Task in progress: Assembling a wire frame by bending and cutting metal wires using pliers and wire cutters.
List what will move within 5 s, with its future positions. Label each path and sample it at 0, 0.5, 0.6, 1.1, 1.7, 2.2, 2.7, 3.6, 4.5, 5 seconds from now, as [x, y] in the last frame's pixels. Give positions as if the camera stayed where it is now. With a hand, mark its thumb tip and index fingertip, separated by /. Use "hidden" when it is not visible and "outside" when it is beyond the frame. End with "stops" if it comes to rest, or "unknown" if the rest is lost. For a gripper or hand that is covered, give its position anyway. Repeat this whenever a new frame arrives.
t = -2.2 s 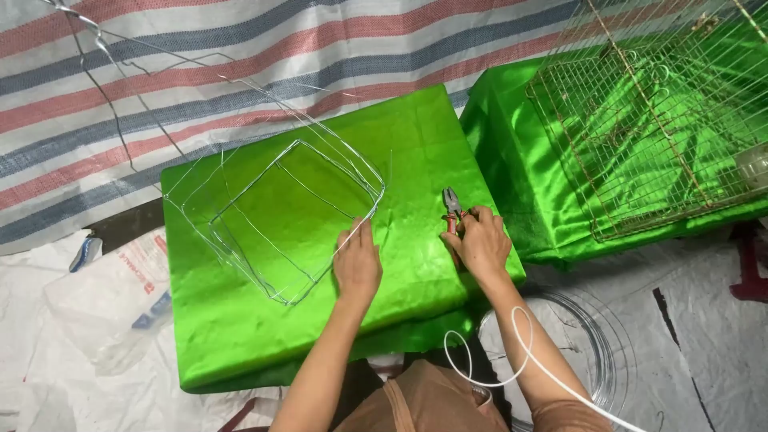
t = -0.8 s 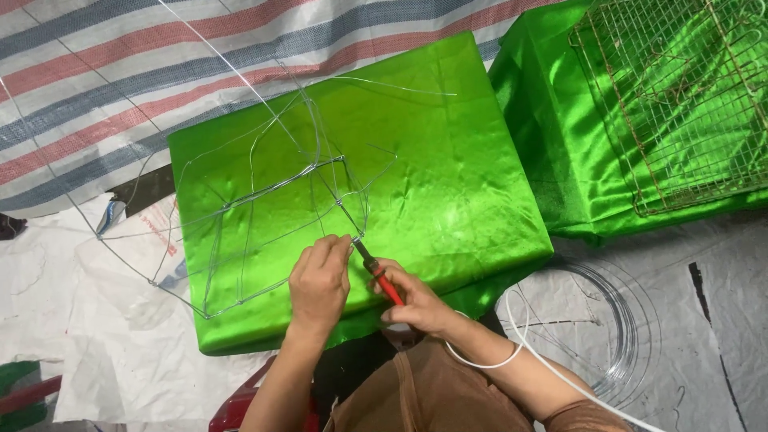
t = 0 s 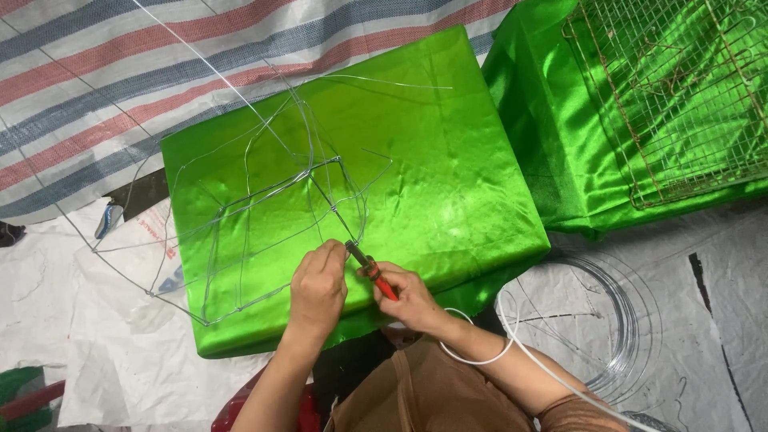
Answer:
silver wire frame: [259, 218] [260, 223] [259, 225] [260, 235] [257, 241] [242, 244] [239, 247] [243, 251] stops
red-handled pliers: [373, 272] [402, 285] [401, 285] [397, 295] [390, 285] [371, 294] [369, 293] [401, 285] [386, 269] [391, 268]
left hand: [342, 252]/[344, 251] [352, 265]/[351, 260] [352, 266]/[353, 261] [357, 283]/[352, 283] [334, 314]/[334, 320] [310, 321]/[311, 330] [302, 327]/[304, 335] [315, 328]/[317, 336] [324, 322]/[325, 333] [324, 320]/[326, 329]
right hand: [379, 305]/[374, 301] [411, 326]/[401, 312] [410, 324]/[401, 309] [407, 334]/[393, 317] [417, 318]/[403, 313] [398, 322]/[383, 318] [386, 314]/[384, 316] [411, 278]/[418, 275] [411, 261]/[393, 254] [401, 263]/[411, 256]

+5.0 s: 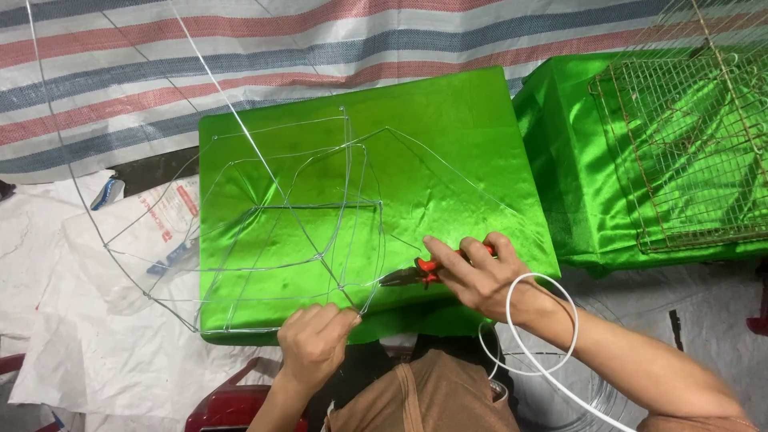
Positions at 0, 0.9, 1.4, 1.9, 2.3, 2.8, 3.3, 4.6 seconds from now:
silver wire frame: [290, 230] [294, 237] [292, 241] [291, 240] [288, 244] [296, 238] [304, 238] [305, 243]
red-handled pliers: [428, 269] [423, 309] [437, 304] [433, 302] [436, 306] [459, 215] [467, 222] [467, 222]
left hand: [354, 310]/[353, 321] [370, 324]/[368, 330] [374, 325]/[376, 328] [374, 330]/[375, 331] [369, 335]/[368, 340] [401, 302]/[401, 306] [408, 299]/[406, 306] [398, 315]/[400, 313]
right hand: [436, 266]/[445, 261] [441, 346]/[428, 341] [446, 339]/[430, 322] [433, 336]/[427, 327] [451, 340]/[442, 332] [462, 242]/[472, 223] [414, 251]/[421, 264] [403, 251]/[397, 257]

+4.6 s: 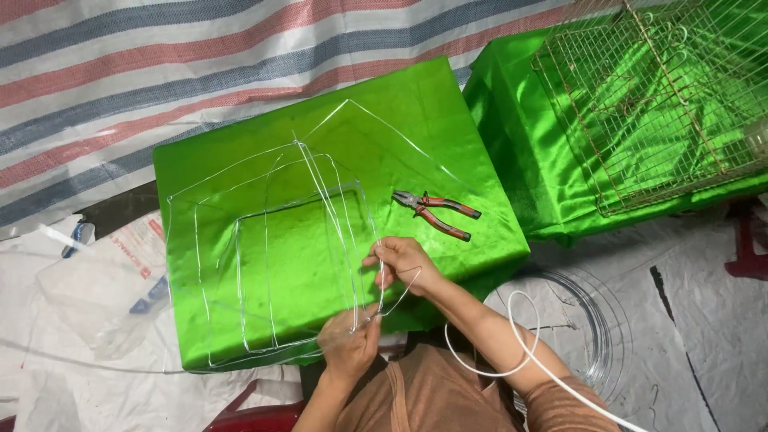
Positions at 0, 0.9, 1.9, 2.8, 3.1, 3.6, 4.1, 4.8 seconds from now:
silver wire frame: [274, 258] [277, 252] [244, 221] [281, 230] [280, 230] [290, 231] [292, 230] [293, 219]
red-handled pliers: [432, 211] [432, 211] [432, 197] [405, 299] [406, 295] [417, 303] [417, 305] [405, 292]
left hand: [376, 314]/[378, 312] [381, 300]/[394, 295] [325, 251]/[332, 240] [361, 277]/[372, 277] [367, 281]/[376, 289] [383, 285]/[389, 291] [384, 285]/[382, 301] [368, 296]/[372, 290]
right hand: [375, 250]/[370, 257] [379, 232]/[373, 236] [447, 214]/[458, 216] [423, 338]/[405, 330] [427, 330]/[397, 309] [439, 345]/[419, 335] [439, 343]/[426, 343] [414, 318]/[389, 310]

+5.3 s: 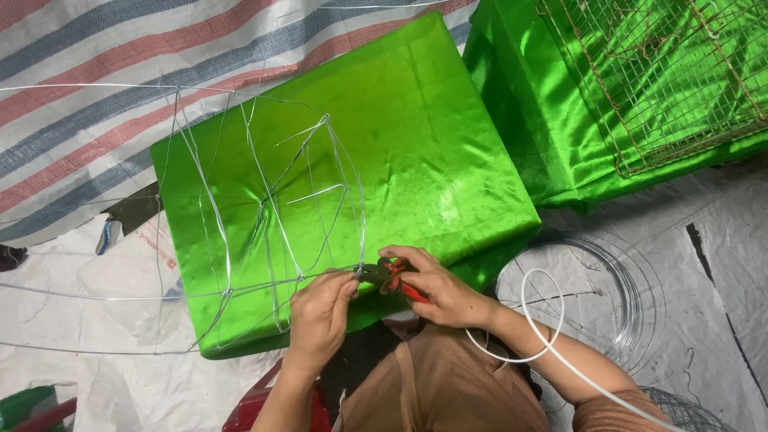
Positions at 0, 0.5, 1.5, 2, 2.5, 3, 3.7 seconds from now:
silver wire frame: [270, 210] [274, 208] [283, 206] [274, 214] [272, 215] [285, 215] [283, 211]
left hand: [355, 284]/[360, 278] [356, 283]/[360, 280] [360, 282]/[356, 286] [352, 281]/[346, 282] [338, 285]/[341, 283] [341, 292]/[353, 293] [349, 288]/[359, 293]
right hand: [416, 301]/[384, 293] [412, 298]/[388, 290] [409, 306]/[386, 294] [401, 288]/[387, 277] [400, 289]/[381, 274] [390, 284]/[383, 282] [399, 288]/[390, 285]

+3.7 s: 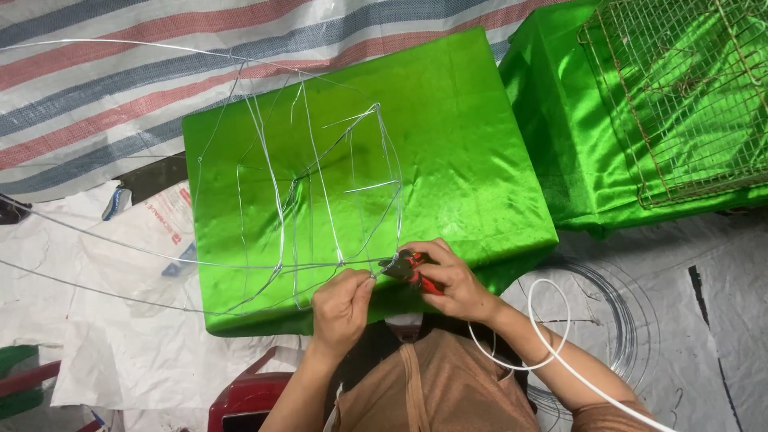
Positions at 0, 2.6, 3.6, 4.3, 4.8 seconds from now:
silver wire frame: [306, 198] [349, 178] stops
red-handled pliers: [414, 269] [497, 189] stops
right hand: [417, 286]/[408, 282] [434, 213]/[437, 210] [524, 286]/[521, 277] [507, 320]/[501, 319] [512, 327]/[507, 324]

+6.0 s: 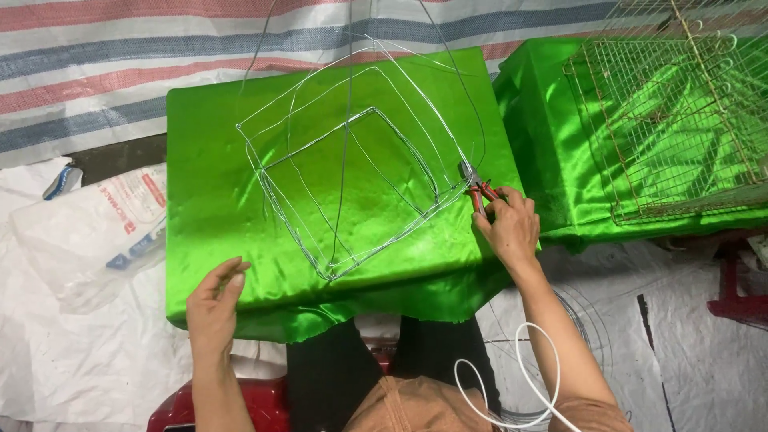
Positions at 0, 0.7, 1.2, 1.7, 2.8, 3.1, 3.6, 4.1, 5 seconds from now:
silver wire frame: [354, 168] [354, 168] [334, 187] [318, 194] [395, 140] [391, 146] [387, 148] [383, 152] [377, 159]
red-handled pliers: [480, 194] [521, 254] [537, 264] [544, 271] [375, 268] [372, 263] [363, 261] [354, 259] [349, 267]
left hand: [242, 278]/[239, 261] [258, 115]/[259, 89] [140, 97]/[171, 114] [71, 170]/[112, 181] [347, 213]/[346, 209] [341, 217]/[339, 217] [334, 222]/[332, 221] [331, 226]/[327, 226] [328, 237]/[321, 234]
right hand: [476, 218]/[489, 214] [526, 273]/[519, 275] [524, 295]/[529, 275] [525, 310]/[531, 273] [382, 301]/[370, 281] [381, 290]/[366, 272] [370, 292]/[355, 272] [353, 295]/[342, 275] [346, 300]/[347, 289]

